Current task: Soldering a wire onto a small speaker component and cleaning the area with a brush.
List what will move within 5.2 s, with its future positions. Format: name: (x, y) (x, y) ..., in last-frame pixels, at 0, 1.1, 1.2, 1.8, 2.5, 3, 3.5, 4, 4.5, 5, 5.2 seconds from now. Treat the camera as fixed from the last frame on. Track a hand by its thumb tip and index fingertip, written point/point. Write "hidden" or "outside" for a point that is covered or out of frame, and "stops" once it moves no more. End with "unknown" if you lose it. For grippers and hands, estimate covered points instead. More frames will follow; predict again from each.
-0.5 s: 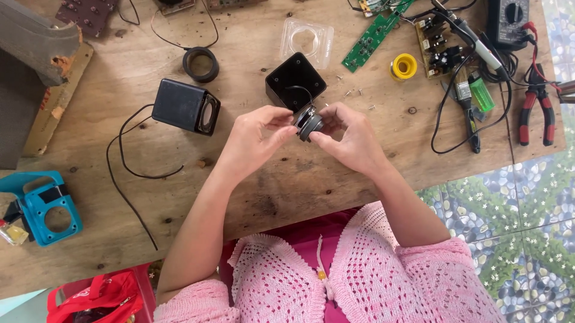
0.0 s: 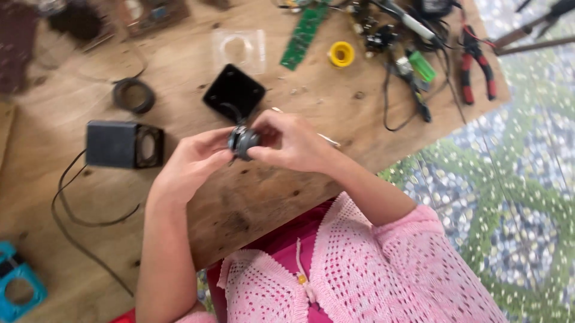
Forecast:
small round speaker driver: (243, 142) (231, 143) (231, 144) (232, 143) (229, 138) (231, 140) (237, 145) (224, 136) (227, 130) (224, 130) (222, 129)
black-handled paintbrush: (413, 85) (404, 73) (407, 70) (428, 52) (279, 144) (299, 134) (279, 142) (287, 146) (279, 159) (293, 143) (274, 157)
left hand: (233, 153)/(237, 127) (215, 139)/(238, 137) (214, 138)/(240, 136) (214, 134)/(236, 131) (212, 136)/(230, 129) (213, 139)/(231, 144) (219, 142)/(236, 145) (204, 133)/(221, 123) (206, 134)/(220, 124) (205, 132)/(217, 120) (204, 132)/(215, 121)
right hand: (249, 155)/(250, 131) (410, 91)/(415, 89) (412, 89)/(417, 87) (428, 59)/(430, 55) (319, 142)/(301, 140) (326, 142)/(316, 136) (320, 138)/(298, 137) (319, 155)/(303, 150) (303, 167)/(295, 159) (313, 155)/(307, 148) (300, 167)/(289, 161)

